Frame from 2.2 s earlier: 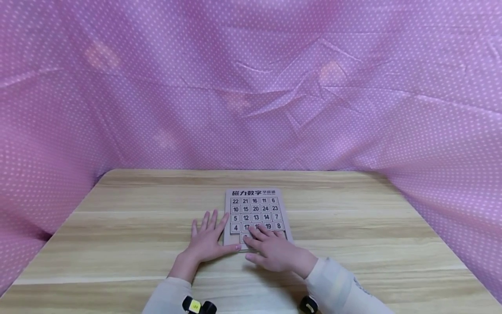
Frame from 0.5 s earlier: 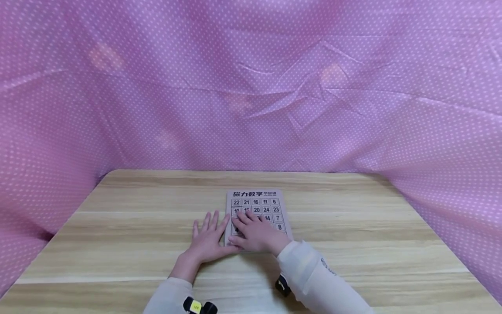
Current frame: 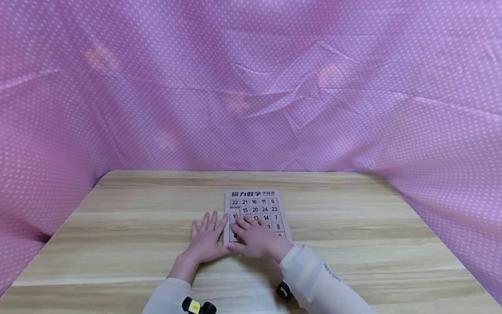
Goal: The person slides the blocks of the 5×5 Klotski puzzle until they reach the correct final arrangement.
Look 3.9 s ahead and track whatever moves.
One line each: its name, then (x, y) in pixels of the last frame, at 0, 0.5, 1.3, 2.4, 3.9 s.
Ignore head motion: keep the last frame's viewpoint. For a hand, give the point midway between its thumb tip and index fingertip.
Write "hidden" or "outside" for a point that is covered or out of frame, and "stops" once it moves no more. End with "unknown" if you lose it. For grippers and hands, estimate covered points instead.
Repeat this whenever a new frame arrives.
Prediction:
number 20 tile: (255, 209) (255, 209) (255, 209) (245, 210) (246, 211)
number 23 tile: (275, 209) (275, 209) (275, 210) (264, 210) (265, 210)

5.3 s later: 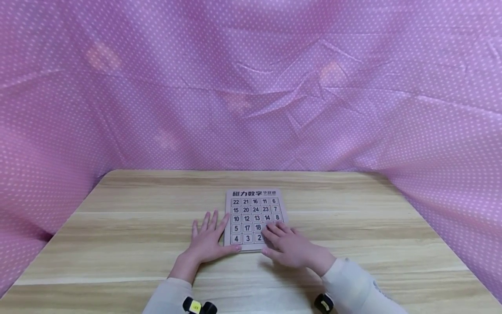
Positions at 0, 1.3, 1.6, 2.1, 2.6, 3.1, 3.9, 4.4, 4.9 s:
number 5 tile: (236, 229) (236, 229) (236, 229) (236, 229) (236, 229) (236, 229) (236, 235) (237, 240) (237, 240)
number 4 tile: (236, 238) hidden (247, 238) (247, 238) hidden hidden hidden hidden (248, 239)

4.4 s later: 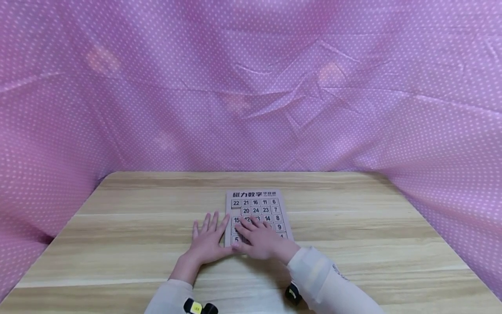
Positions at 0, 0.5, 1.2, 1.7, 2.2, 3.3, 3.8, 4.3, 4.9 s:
number 20 tile: (246, 210) (246, 210) (241, 210) (236, 210) stops
number 24 tile: (256, 210) (256, 210) (250, 210) (246, 210) stops
number 23 tile: (266, 210) (266, 210) (260, 210) (256, 210) stops
number 7 tile: (275, 209) (275, 209) (269, 209) (265, 209) stops
number 1 tile: (282, 236) hidden hidden hidden hidden (280, 234) (279, 228) stops

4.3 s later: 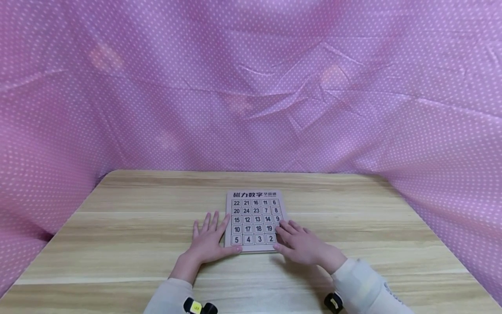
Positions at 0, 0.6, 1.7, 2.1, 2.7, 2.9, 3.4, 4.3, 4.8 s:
number 10 tile: (237, 229) (237, 229) (237, 229) (237, 229) (237, 229) (237, 232) (239, 238) stops
number 5 tile: (237, 240) (238, 240) (246, 240) stops
right hand: (270, 235) (232, 250) unknown

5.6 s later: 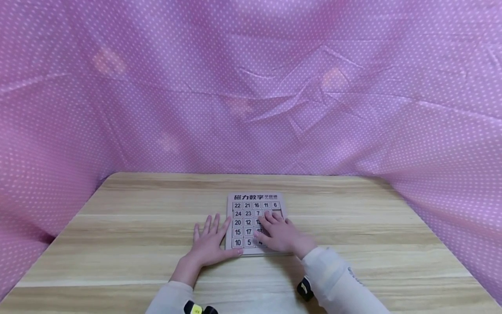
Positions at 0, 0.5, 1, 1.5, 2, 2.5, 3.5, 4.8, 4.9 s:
right hand: (253, 224) (253, 225) (268, 241) (275, 249) unknown

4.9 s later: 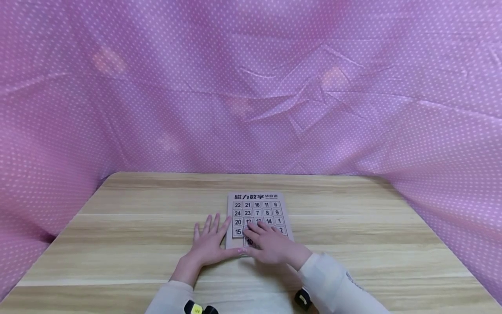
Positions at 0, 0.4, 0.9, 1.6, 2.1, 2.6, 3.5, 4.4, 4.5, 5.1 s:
number 15 tile: (238, 232) (238, 232) (239, 236) (239, 242) stops
right hand: (239, 238) (229, 228) (229, 231) (228, 239) (239, 232) (266, 224) (257, 223) (272, 241) (274, 245) unknown

